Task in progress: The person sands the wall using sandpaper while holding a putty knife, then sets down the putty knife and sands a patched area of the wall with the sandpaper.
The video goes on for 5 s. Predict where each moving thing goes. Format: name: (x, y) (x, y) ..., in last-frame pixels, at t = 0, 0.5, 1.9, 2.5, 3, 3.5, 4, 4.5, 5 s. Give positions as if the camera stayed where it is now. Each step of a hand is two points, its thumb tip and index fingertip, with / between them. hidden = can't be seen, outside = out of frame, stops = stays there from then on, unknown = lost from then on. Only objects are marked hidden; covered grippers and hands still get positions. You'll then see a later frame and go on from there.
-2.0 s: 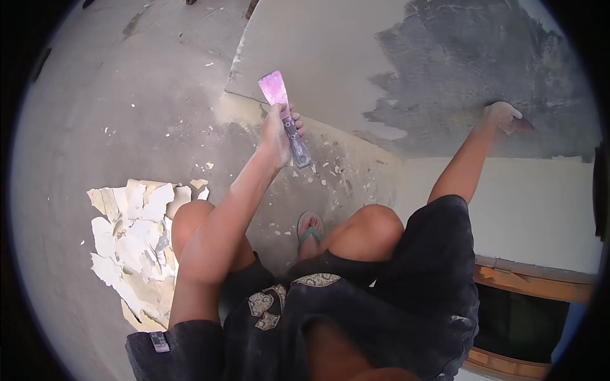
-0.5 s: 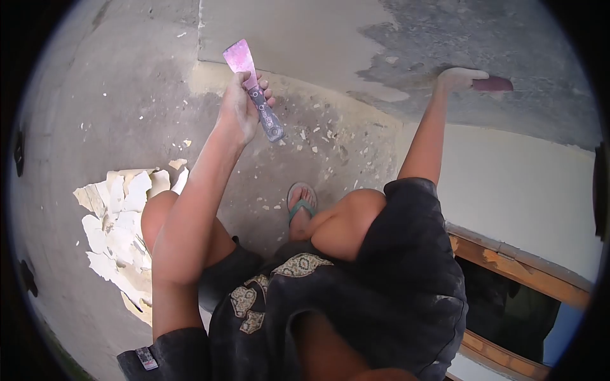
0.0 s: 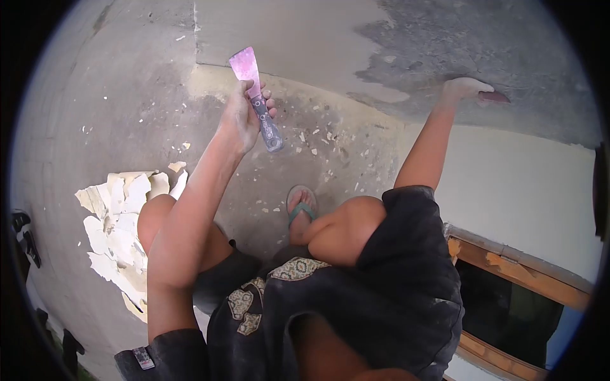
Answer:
pink-bladed putty knife: (257, 99) (260, 100) (266, 105) (273, 112) (277, 114) (275, 112) stops
maroon sandpaper sheet: (493, 97) (503, 94) (525, 66) (448, 83) (423, 86) (374, 73) (370, 65) (357, 52) (377, 51)
left hand: (249, 80)/(261, 84) (255, 83)/(267, 87) (262, 88)/(273, 91) (267, 93)/(280, 97) (272, 96)/(282, 100) unknown
right hand: (493, 86)/(484, 79) (503, 76)/(500, 79) (476, 35)/(518, 56) (430, 62)/(470, 76) (395, 74)/(435, 75) (342, 75)/(378, 57) (330, 67)/(374, 52) (332, 59)/(363, 40) (347, 49)/(383, 40)

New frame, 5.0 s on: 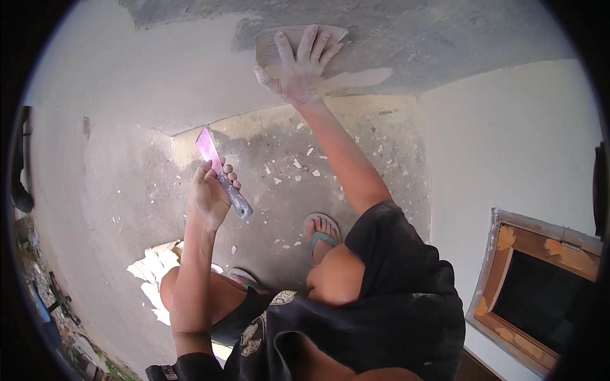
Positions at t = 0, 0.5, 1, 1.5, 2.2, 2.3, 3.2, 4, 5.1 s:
pink-bladed putty knife: (222, 175) (225, 176) (226, 172) (224, 179) (242, 182) (246, 182) (254, 176) (217, 187) (318, 148)
maroon sandpaper sheet: (299, 46) (440, 84) (377, 80) (380, 89) (407, 96) (379, 93) (431, 89) (555, 50) (488, 73)
left hand: (209, 161)/(223, 160) (214, 163)/(226, 162) (213, 160)/(226, 158) (210, 165)/(223, 165) (228, 168)/(243, 170) (232, 165)/(245, 167) (242, 163)/(253, 165) (207, 175)/(218, 176) (311, 128)/(320, 136)
right hand: (263, 67)/(299, 28) (443, 72)/(442, 79) (380, 68)/(395, 76) (384, 80)/(392, 83) (401, 87)/(398, 89) (385, 84)/(391, 89) (441, 80)/(443, 83) unknown

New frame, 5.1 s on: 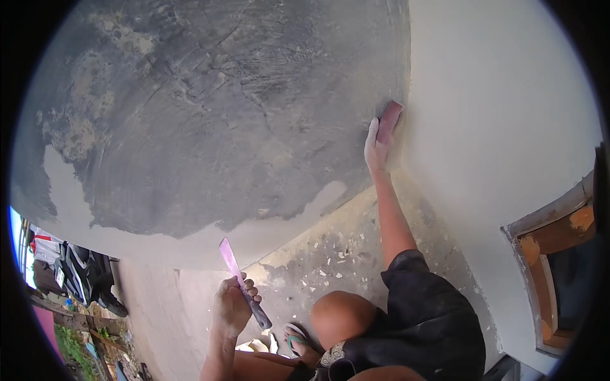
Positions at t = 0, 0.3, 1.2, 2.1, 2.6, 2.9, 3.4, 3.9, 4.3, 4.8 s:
pink-bladed putty knife: (243, 285) (282, 265) (318, 252) (316, 261) (316, 262) (316, 263) stops
maroon sandpaper sheet: (389, 122) (396, 126) (404, 124) (407, 136) (401, 160) (402, 160) (397, 155) (397, 168) (373, 176) (373, 186)
left hand: (235, 279)/(244, 279) (277, 258)/(283, 258) (317, 244)/(325, 248) (316, 255)/(322, 258) (315, 256)/(320, 258) (313, 257)/(319, 259) (308, 260)/(313, 261) stops
right hand: (379, 121)/(394, 106) (385, 127)/(402, 116) (393, 126)/(410, 117) (396, 139)/(405, 128) (393, 167)/(402, 153) (397, 162)/(410, 148) (391, 160)/(407, 148) (386, 169)/(399, 162) (367, 177)/(371, 174) (365, 182)/(365, 182)

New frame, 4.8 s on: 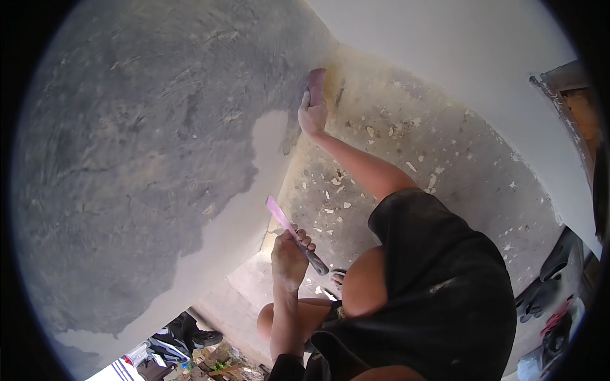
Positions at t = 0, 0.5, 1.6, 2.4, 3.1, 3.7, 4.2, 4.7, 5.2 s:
maroon sandpaper sheet: (316, 88) (322, 80) (294, 97) (302, 62) (301, 53) (295, 59) (295, 61) (301, 82) (306, 44)
right hand: (302, 90)/(304, 89) (304, 84)/(308, 84) (287, 99)/(296, 77) (284, 82)/(289, 62) (288, 71)/(294, 47) (281, 75)/(280, 54) (284, 76)/(283, 51) (294, 86)/(295, 64) (291, 57)/(303, 39)

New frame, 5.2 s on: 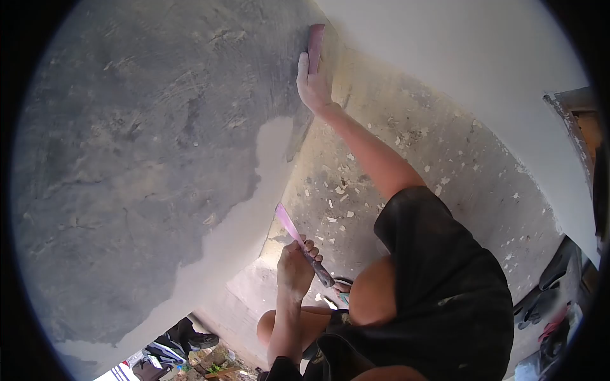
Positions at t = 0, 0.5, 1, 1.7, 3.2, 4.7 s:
maroon sandpaper sheet: (315, 48) (227, 112) (297, 59) (288, 102) (265, 126) (252, 129)
right hand: (300, 61)/(313, 42) (225, 130)/(212, 99) (262, 90)/(254, 66) (256, 131)/(243, 111) (248, 145)/(234, 135) (243, 149)/(224, 146)

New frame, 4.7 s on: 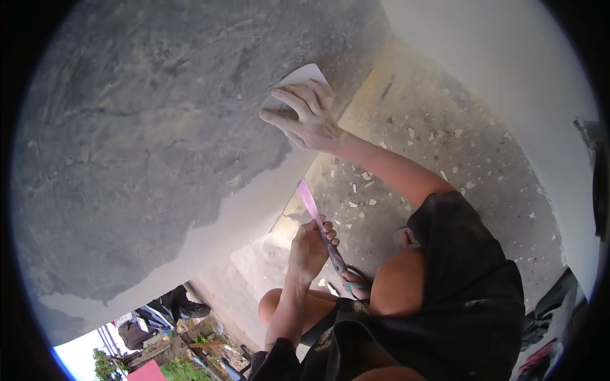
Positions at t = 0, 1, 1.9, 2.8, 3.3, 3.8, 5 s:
maroon sandpaper sheet: (298, 93) (281, 76) (276, 107) (292, 111) (307, 110) (276, 108) (370, 42)
right hand: (285, 113)/(267, 105) (262, 110)/(240, 101) (267, 141)/(251, 118) (281, 164)/(267, 129) (290, 153)/(288, 112) (274, 155)/(263, 108) (350, 47)/(369, 35)

